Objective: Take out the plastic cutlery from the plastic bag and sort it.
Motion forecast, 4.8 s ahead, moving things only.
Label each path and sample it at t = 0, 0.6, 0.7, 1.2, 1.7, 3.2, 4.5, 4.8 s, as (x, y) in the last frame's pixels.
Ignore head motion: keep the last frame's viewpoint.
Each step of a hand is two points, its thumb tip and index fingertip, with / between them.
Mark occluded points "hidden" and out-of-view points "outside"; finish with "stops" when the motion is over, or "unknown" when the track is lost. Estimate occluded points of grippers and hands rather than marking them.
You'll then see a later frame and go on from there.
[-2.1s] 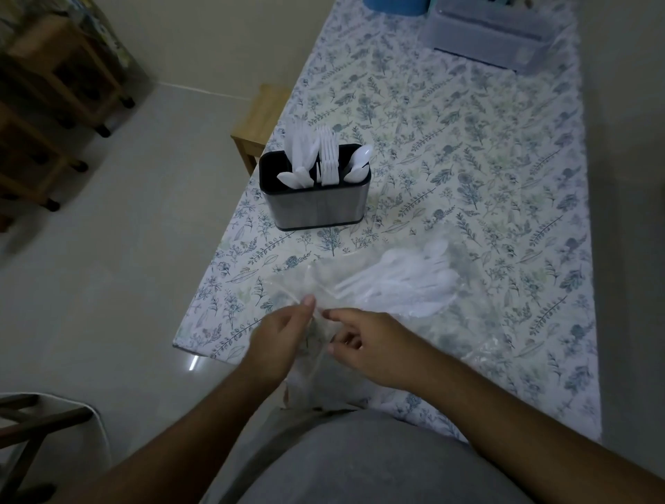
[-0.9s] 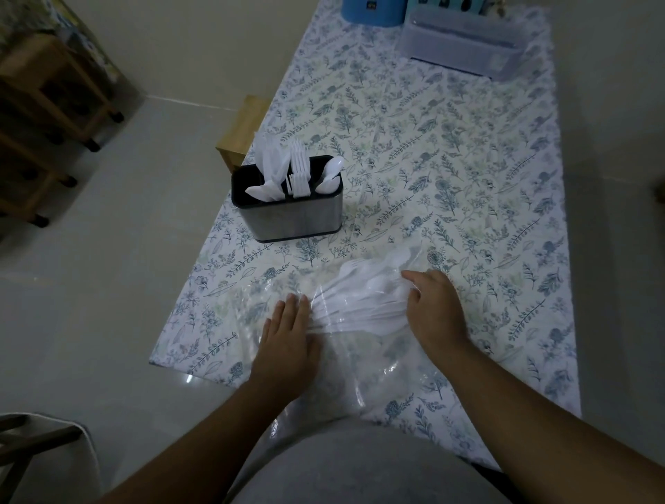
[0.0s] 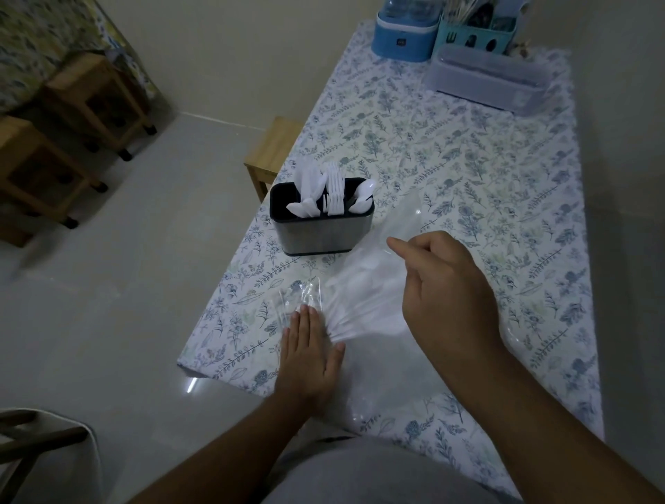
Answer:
clear plastic bag: (379, 317) (370, 310) (371, 311) (392, 309) (390, 328) (396, 323) (418, 309) (409, 311)
bundle of mixed white plastic cutlery: (366, 296) (357, 298) (357, 298) (356, 308) (361, 308) (361, 308) (354, 307) (361, 301)
left hand: (338, 342)/(310, 306) (339, 339)/(311, 304) (340, 339)/(311, 304) (342, 340)/(313, 304) (329, 342)/(301, 305) (343, 342)/(318, 302) (330, 338)/(314, 303) (322, 330)/(310, 322)
right hand: (421, 268)/(398, 239) (404, 267)/(379, 235) (402, 269)/(377, 236) (385, 285)/(388, 239) (404, 304)/(397, 261) (423, 283)/(410, 268) (361, 344)/(357, 313) (341, 354)/(349, 333)

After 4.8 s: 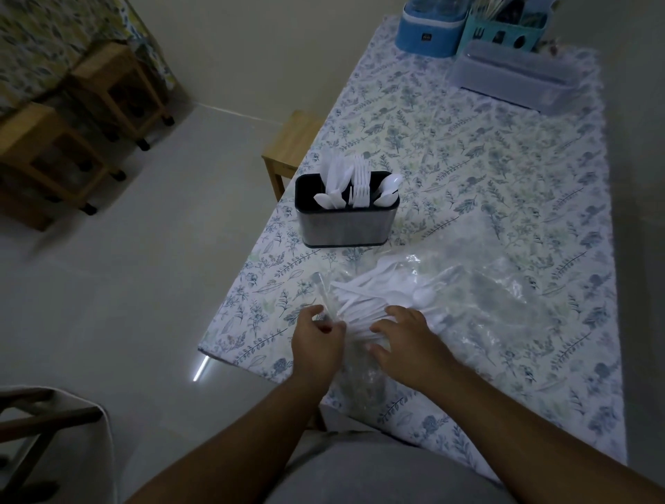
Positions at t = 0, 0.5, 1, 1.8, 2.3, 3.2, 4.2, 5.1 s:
clear plastic bag: (431, 307) (440, 300) (452, 304) (448, 300) (446, 297) (456, 300) (448, 300) (448, 300)
bundle of mixed white plastic cutlery: (384, 298) (384, 298) (392, 289) (397, 297) (399, 292) (309, 336) (374, 316) (374, 316)
left hand: (342, 321)/(330, 314) (368, 327)/(367, 287) (398, 320)/(370, 281) (393, 312)/(380, 294) (397, 314)/(380, 304) (298, 382)/(297, 369) (347, 339)/(335, 312) (402, 360)/(382, 356)
right hand: (362, 346)/(369, 326) (384, 312)/(396, 333) (404, 287)/(390, 297) (416, 285)/(407, 274) (419, 285)/(410, 272) (387, 342)/(389, 305) (418, 334)/(422, 327) (426, 348)/(423, 352)

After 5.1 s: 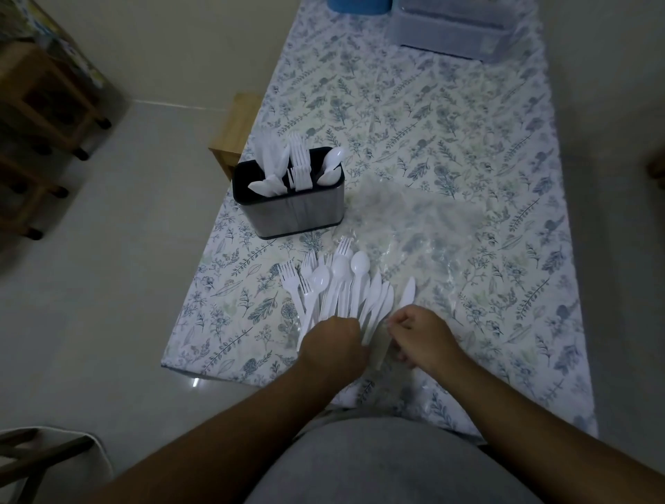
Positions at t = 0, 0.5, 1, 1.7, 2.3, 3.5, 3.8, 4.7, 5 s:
bunch of white plastic knives: (401, 310) (407, 315) (417, 306) (406, 311) (405, 315) (405, 305) (398, 306) stops
left hand: (371, 339)/(351, 338) (373, 346)/(352, 351) (396, 355)/(378, 356) (355, 335)/(356, 303) (355, 315)/(347, 311) (340, 348)/(324, 350) (342, 346)/(326, 351) (331, 346)/(327, 342) (342, 346)/(338, 335)
right hand: (393, 323)/(390, 326) (374, 325)/(377, 342) (405, 307)/(406, 323) (394, 320)/(391, 327) (392, 324)/(385, 323) (385, 296)/(384, 316) (371, 315)/(379, 318) (381, 309)/(377, 316) (372, 314)/(375, 319)

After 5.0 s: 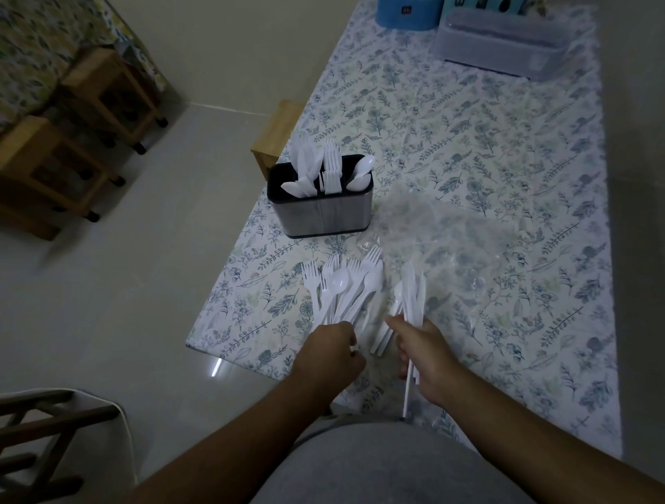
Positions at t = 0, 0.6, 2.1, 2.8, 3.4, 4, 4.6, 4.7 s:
bunch of white plastic knives: (414, 317) (420, 269) (411, 314) (414, 313) (414, 313) stops
left hand: (355, 348)/(352, 337) (339, 299)/(376, 310) (375, 332)/(370, 335) (371, 329)/(364, 336) (362, 316)/(357, 317) (374, 328)/(367, 334) (346, 320)/(354, 297) (335, 314)/(343, 293)
right hand: (388, 321)/(391, 326) (402, 256)/(389, 267) (380, 311)/(380, 324) (383, 312)/(388, 319) (388, 306)/(388, 327) (377, 314)/(379, 316) (380, 302)/(382, 325) (379, 304)/(383, 323)

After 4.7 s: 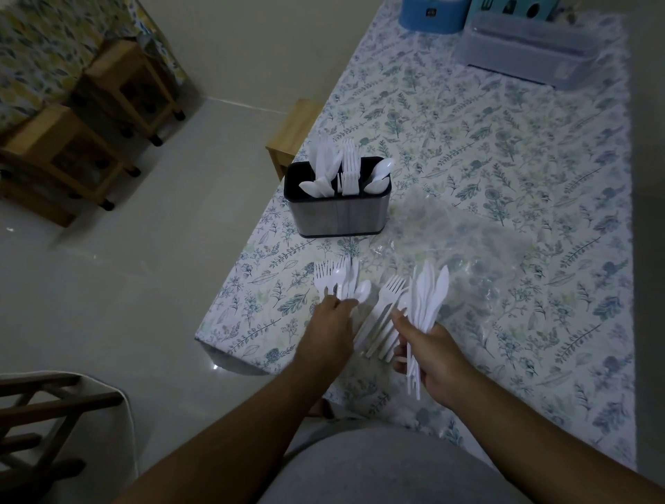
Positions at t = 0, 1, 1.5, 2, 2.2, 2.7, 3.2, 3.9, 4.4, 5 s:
bunch of white plastic knives: (421, 320) (424, 321) (428, 321) (427, 322) (426, 315) (459, 327) (457, 325) (435, 250) (390, 279) (376, 268)
left hand: (345, 317)/(354, 296) (352, 306)/(341, 306) (345, 322)/(334, 330) (360, 323)/(346, 335) (404, 332)/(392, 334) (387, 339)/(380, 293) (384, 341)/(388, 301) (347, 274)/(387, 285) (366, 276)/(385, 293) (372, 281)/(380, 273)
right hand: (391, 309)/(394, 329) (393, 308)/(402, 330) (399, 309)/(403, 331) (397, 313)/(396, 325) (397, 310)/(394, 321) (430, 318)/(429, 327) (430, 311)/(425, 332) (405, 235)/(392, 254) (367, 274)/(375, 279) (383, 269)/(363, 278)

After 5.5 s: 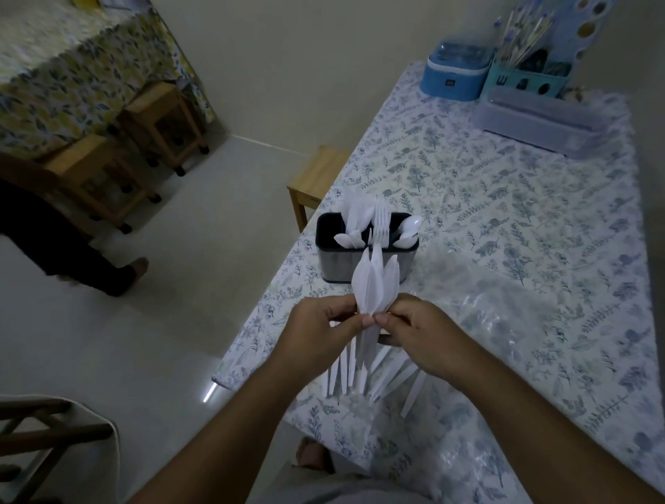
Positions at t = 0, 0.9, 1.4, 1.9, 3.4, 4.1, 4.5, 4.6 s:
bunch of white plastic knives: (373, 307) (331, 212) (328, 223) stops
bunch of white plastic forks: (342, 364) (342, 364) (342, 364) (340, 338) (412, 376) stops
white plastic fork: (395, 334) (395, 334) (395, 334) (395, 334) (395, 334) (395, 334) (380, 336) (379, 340)
left hand: (369, 317)/(373, 297) (321, 220)/(326, 210) (307, 238)/(299, 215) (345, 353)/(330, 363) (366, 319)/(364, 326) (379, 341)/(365, 347) (366, 344)/(362, 349) (380, 346)/(376, 344)
right hand: (377, 314)/(367, 317) (326, 219)/(330, 215) (344, 221)/(353, 214) (370, 364)/(364, 355) (406, 361)/(389, 356) (403, 375)/(395, 372) (404, 374)/(396, 370) (404, 370)/(396, 368)

